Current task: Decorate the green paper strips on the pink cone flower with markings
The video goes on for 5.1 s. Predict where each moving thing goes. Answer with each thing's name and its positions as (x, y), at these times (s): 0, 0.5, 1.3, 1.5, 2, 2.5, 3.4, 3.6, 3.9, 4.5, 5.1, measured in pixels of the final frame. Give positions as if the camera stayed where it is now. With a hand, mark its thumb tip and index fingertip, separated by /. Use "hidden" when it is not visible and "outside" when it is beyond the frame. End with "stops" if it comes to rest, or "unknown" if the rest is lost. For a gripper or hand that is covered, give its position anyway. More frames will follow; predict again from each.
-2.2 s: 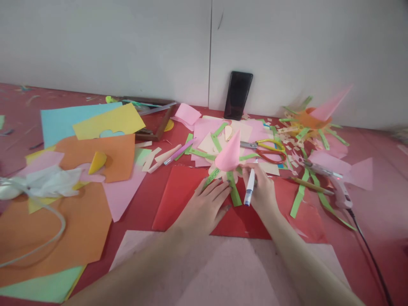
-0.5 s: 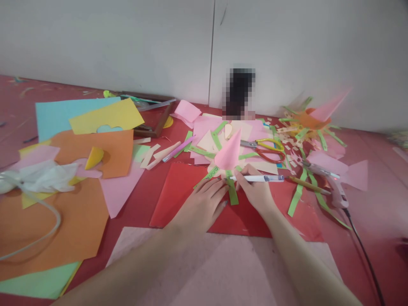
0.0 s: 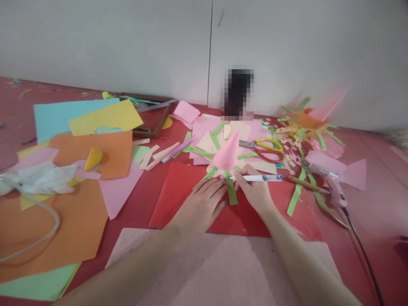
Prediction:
white marker pen: (258, 178) (267, 176) (264, 182) (262, 180) (256, 178) stops
left hand: (223, 202)/(230, 190) (222, 198)/(229, 188) (214, 191)/(218, 179) (213, 191)/(217, 179) (213, 190)/(218, 181) (213, 190)/(219, 181) (217, 197)/(226, 191) stops
right hand: (236, 172)/(243, 183) (249, 165)/(248, 173) (253, 165)/(249, 162) (253, 165)/(250, 161) (245, 170)/(248, 162) (245, 170)/(246, 163) (234, 174)/(240, 181) stops

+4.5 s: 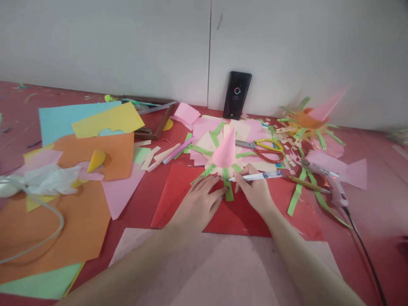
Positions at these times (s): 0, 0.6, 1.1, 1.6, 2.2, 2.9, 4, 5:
left hand: (218, 197)/(227, 191) (218, 197)/(226, 192) (219, 197)/(226, 192) (219, 197)/(226, 194) (221, 198)/(225, 198) (221, 198)/(226, 198) (221, 198)/(224, 203) (221, 198)/(225, 202)
right hand: (236, 173)/(243, 182) (235, 175)/(241, 183) (235, 176)/(243, 185) (236, 175)/(244, 185) (234, 178)/(243, 187) (235, 177)/(244, 186) (232, 182)/(243, 190) (235, 181)/(245, 189)

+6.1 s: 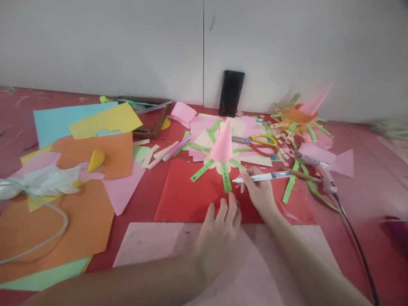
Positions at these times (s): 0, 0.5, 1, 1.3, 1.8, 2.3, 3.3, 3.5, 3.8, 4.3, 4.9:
white marker pen: (263, 177) (258, 183) stops
right hand: (242, 171)/(244, 181) (235, 180)/(244, 191) (236, 180)/(246, 190) (234, 182)/(245, 193) (234, 181)/(243, 192) (235, 181)/(245, 193) (234, 182)/(242, 193) (233, 183)/(241, 193) (233, 183)/(241, 194) (235, 180)/(244, 191) (235, 181)/(245, 192)

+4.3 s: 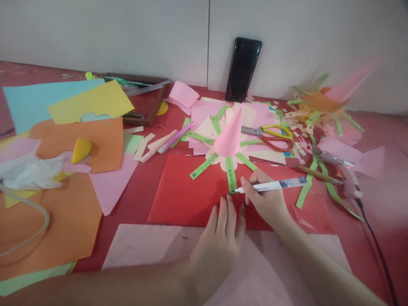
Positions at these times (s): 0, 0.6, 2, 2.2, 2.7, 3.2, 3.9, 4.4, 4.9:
white marker pen: (272, 185) (270, 186) (271, 185) (273, 184) (272, 185) (271, 186) (275, 180) (279, 179) hidden
left hand: (234, 233)/(241, 209) (234, 233)/(240, 209) (234, 233)/(240, 209) (233, 233)/(241, 208) (233, 233)/(240, 207) (234, 232)/(241, 209) (235, 231)/(242, 207) (232, 224)/(238, 206) (233, 124)/(232, 119)
right hand: (242, 180)/(252, 193) (242, 181)/(253, 195) (243, 179)/(253, 194) (244, 179)/(253, 194) (244, 181)/(255, 194) (243, 181)/(253, 193) (248, 174)/(257, 186) (254, 170)/(259, 181) unknown

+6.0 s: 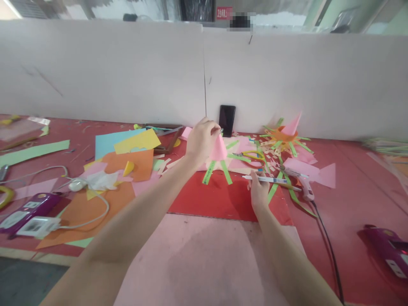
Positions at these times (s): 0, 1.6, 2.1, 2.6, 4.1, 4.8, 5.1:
white marker pen: (266, 179) hidden (247, 173) (246, 172) (238, 177) stops
pink cone paper flower with green strips and cream base: (219, 150) (219, 166) stops
left hand: (218, 131)/(220, 133) (258, 206)/(250, 209) (250, 231)/(246, 234) unknown

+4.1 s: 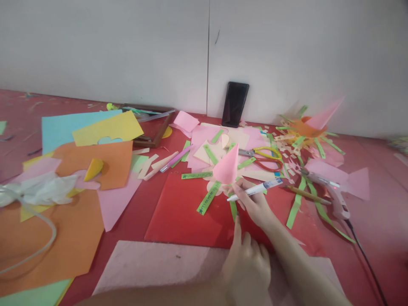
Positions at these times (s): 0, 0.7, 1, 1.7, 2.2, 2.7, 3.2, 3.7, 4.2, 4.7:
right hand: (235, 187)/(232, 196) (234, 186)/(232, 195) (234, 187)/(235, 198) (237, 182)/(242, 189) (236, 182)/(242, 192) (237, 183)/(245, 195) stops

